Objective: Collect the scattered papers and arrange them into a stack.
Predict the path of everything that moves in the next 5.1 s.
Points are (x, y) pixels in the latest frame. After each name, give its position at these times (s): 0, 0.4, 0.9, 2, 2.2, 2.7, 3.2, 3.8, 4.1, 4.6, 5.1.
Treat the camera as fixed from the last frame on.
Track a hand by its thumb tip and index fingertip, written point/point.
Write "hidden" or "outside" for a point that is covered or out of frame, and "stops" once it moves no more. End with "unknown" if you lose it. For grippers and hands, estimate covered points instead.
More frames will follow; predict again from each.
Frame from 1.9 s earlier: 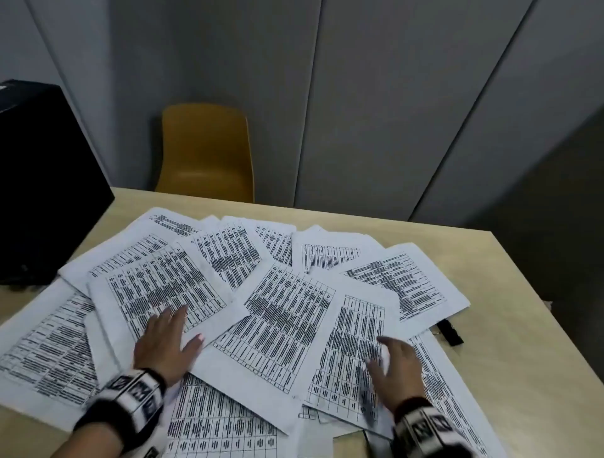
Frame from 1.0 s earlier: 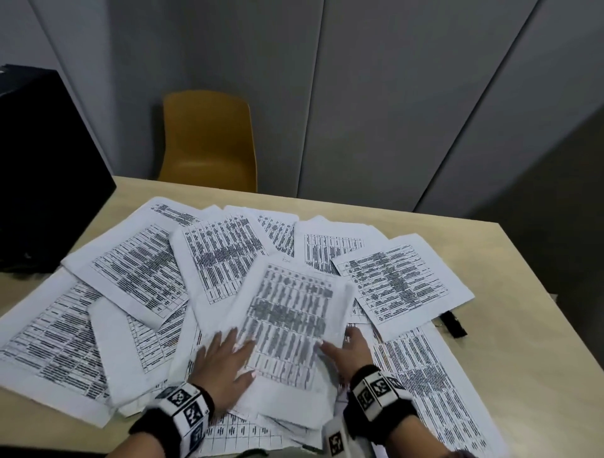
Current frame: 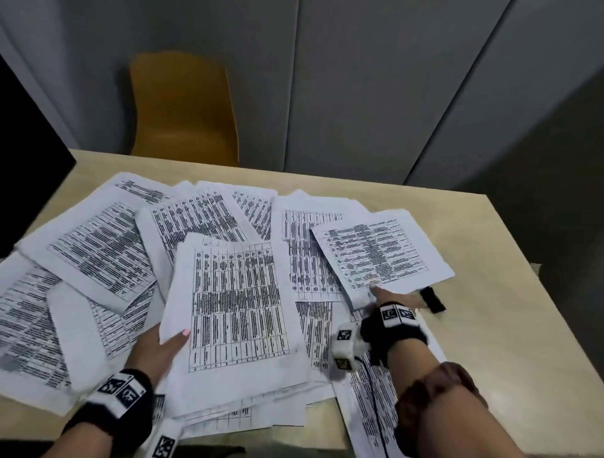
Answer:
stack of printed papers: (236, 321) (233, 319) (229, 312) (267, 315) (267, 315) (255, 315) (249, 322) (250, 321) (250, 317) (241, 311) (242, 313)
printed paper sheet: (379, 255) (369, 262) (323, 289) (335, 302) (341, 303) hidden hidden hidden hidden hidden hidden
printed paper sheet: (377, 397) (377, 397) (377, 397) (377, 397) (377, 397) (369, 361) (362, 310) (368, 308) (370, 310) (366, 313) (384, 300)
left hand: (189, 329)/(185, 322) (185, 329)/(182, 324) (179, 329)/(178, 324) (236, 327)/(226, 309) (225, 330)/(211, 302) (216, 328)/(211, 316) (217, 339)/(210, 328) (224, 338)/(214, 324) (213, 335)/(211, 318) (210, 328)/(207, 314) (212, 333)/(205, 319)
right hand: (368, 283)/(390, 297) (378, 308)/(390, 305) (346, 326)/(364, 319) (320, 364)/(324, 351) (317, 356)/(316, 342) (392, 347)/(425, 331) (381, 319)/(385, 316) (363, 328)/(386, 316) (359, 334)/(362, 327) (383, 327)/(385, 316) (412, 307)/(406, 288)

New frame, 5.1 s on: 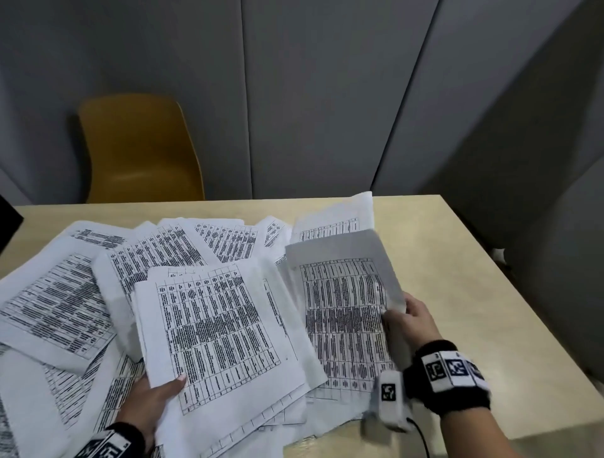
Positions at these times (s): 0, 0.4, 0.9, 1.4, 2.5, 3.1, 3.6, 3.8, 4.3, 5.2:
stack of printed papers: (219, 349) (216, 353) (203, 356) (257, 356) (265, 358) (274, 365) (269, 360) (268, 357) (271, 354) (288, 358)
printed paper sheet: (344, 316) (338, 300) (296, 236) (285, 368) hidden hidden hidden hidden hidden hidden
printed paper sheet: hidden hidden hidden (338, 261) (338, 261) (338, 261) (331, 253) (339, 259) (360, 272) (371, 297)
left hand: (188, 378)/(180, 363) (182, 382)/(175, 371) (183, 383)/(175, 371) (187, 368)/(183, 363) (206, 380)/(209, 366) (232, 378)/(222, 363) (215, 392)/(210, 376) (223, 387)/(216, 373) (224, 392)/(213, 371) (236, 373)/(231, 359)
right hand: (384, 314)/(377, 296) (378, 284)/(378, 264) (347, 232)/(349, 213) (332, 352)/(321, 341) (304, 352)/(308, 338) (327, 327)/(335, 317) (339, 295)/(351, 301) (347, 300)/(356, 307) (365, 321)/(371, 323) (374, 363)/(383, 359)

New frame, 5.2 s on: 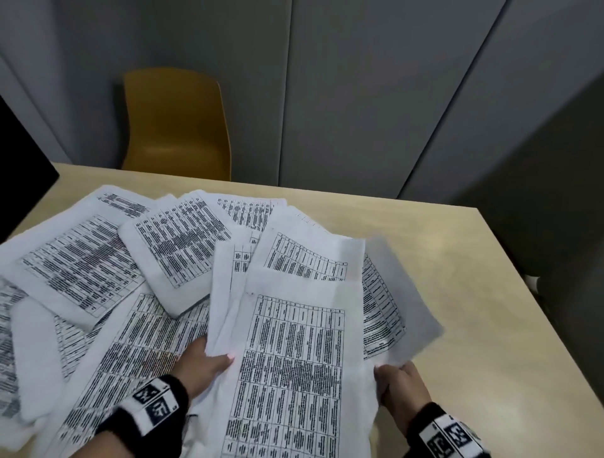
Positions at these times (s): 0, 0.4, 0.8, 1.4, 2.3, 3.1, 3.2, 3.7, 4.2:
stack of printed papers: (288, 354) (303, 364) (318, 343) (334, 345) (323, 354) (315, 357) (316, 355) (301, 341) (302, 343)
printed paper sheet: (387, 307) (404, 305) (419, 285) hidden hidden hidden hidden hidden hidden
printed paper sheet: (184, 246) (184, 246) (183, 247) (211, 285) (222, 278) (245, 268) (244, 263) hidden hidden
printed paper sheet: (80, 263) (80, 263) (80, 263) (80, 263) (80, 263) (80, 263) (91, 259) (149, 279) (152, 276)
left hand: (233, 359)/(231, 344) (246, 354)/(248, 340) (211, 334)/(199, 300) (155, 365)/(111, 328) (185, 348)/(191, 326) (184, 327)/(185, 309) (151, 317)/(129, 291) (158, 356)/(158, 339) (101, 328)/(26, 324)
right hand: (378, 376)/(388, 374) (349, 375)/(350, 366) (365, 350)/(373, 346) (386, 348)/(403, 357) (356, 354)/(377, 355) (355, 367)/(359, 366) (356, 368)/(360, 367) (339, 352)/(345, 350) (337, 353)/(351, 354)

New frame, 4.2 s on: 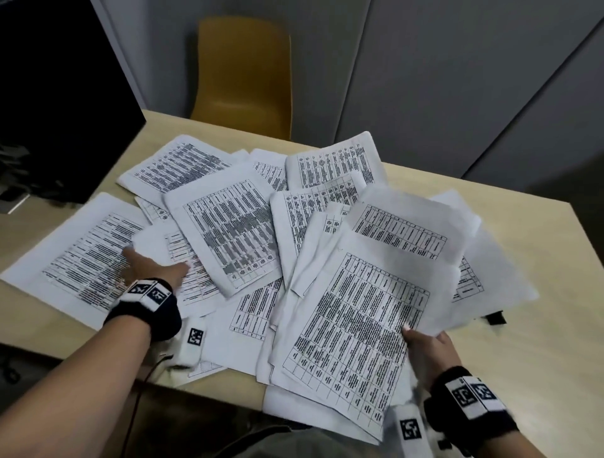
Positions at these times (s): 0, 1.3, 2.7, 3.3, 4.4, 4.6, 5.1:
stack of printed papers: (363, 312) (373, 320) (377, 314) (370, 313) (366, 308) stops
printed paper sheet: (228, 227) (229, 288) (358, 307) (354, 317) hidden hidden hidden
printed paper sheet: (177, 168) (177, 168) (177, 168) (177, 168) (177, 168) (177, 168) (194, 236)
left hand: (187, 267)/(128, 252) (191, 267)/(176, 249) (332, 307)/(331, 288) (287, 260)/(262, 244) (264, 293)/(248, 285) (234, 277)/(227, 274) (227, 267)/(225, 257)
right hand: (399, 328)/(414, 332) (411, 333)/(423, 336) (433, 344)/(425, 334) (406, 343)/(410, 342) (413, 346)/(413, 340) (412, 348)/(412, 338) (408, 343)/(408, 339)

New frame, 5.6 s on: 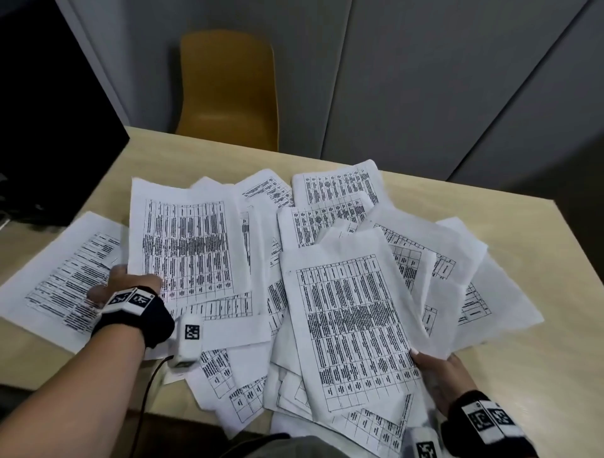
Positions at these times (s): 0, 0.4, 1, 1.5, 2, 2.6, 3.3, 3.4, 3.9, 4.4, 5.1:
stack of printed papers: (361, 319) (361, 317) (359, 316) (361, 314) (352, 298) (350, 303) (350, 306) (350, 306) (348, 305) (346, 306) (358, 307)
printed paper sheet: (187, 246) (197, 241) (195, 236) (194, 113) (310, 227) (352, 289) (349, 297) hidden hidden hidden hidden
left hand: (154, 285)/(128, 277) (178, 276)/(151, 283) (170, 275)/(155, 281) (153, 162)/(147, 157) (276, 263)/(272, 260) (308, 300)/(299, 290) (215, 278)/(182, 271) (217, 283)/(194, 273) (216, 290)/(200, 288) (230, 307)/(222, 303) (179, 190)/(165, 187)
right hand: (404, 350)/(405, 347) (401, 344)/(407, 347) (404, 352)/(406, 348) (399, 353)/(405, 345) (403, 356)/(403, 345) (400, 349)/(412, 347) (401, 351)/(415, 356) (406, 352)/(412, 357) (402, 353)/(405, 356) (399, 350)/(399, 351) (407, 350)/(409, 355)

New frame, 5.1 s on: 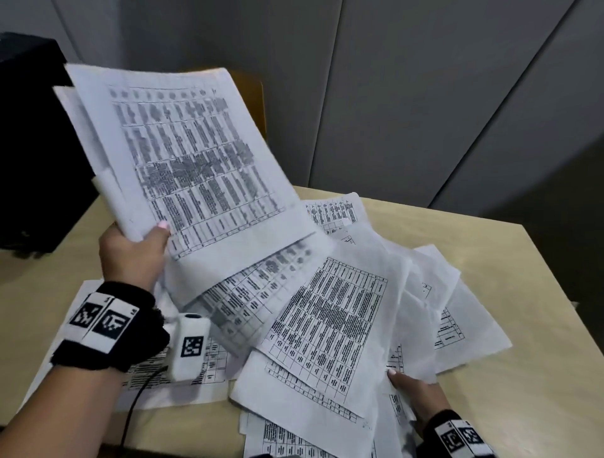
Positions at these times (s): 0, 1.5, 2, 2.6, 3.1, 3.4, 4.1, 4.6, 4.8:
stack of printed papers: (340, 330) (355, 324) (367, 311) (378, 287) (349, 309) (337, 317) (330, 320) stops
printed paper sheet: (142, 364) (162, 341) (192, 320) (203, 328) (232, 335) (235, 326) (229, 335) (228, 331) (229, 329)
left hand: (164, 218)/(151, 215) (202, 327)/(163, 305) (217, 308)/(191, 279) (194, 338)/(154, 284) (224, 308)/(174, 271) (226, 296)/(197, 285) (230, 276)/(200, 252) (210, 275)/(216, 271) (200, 291)/(211, 289)
right hand: (388, 374)/(391, 379) (386, 370)/(392, 376) (392, 363)/(393, 372) (406, 340)/(401, 343) (382, 363)/(382, 368) (371, 371)/(377, 374) (373, 370)/(381, 372) (370, 369)/(377, 372) (375, 373)/(371, 375)

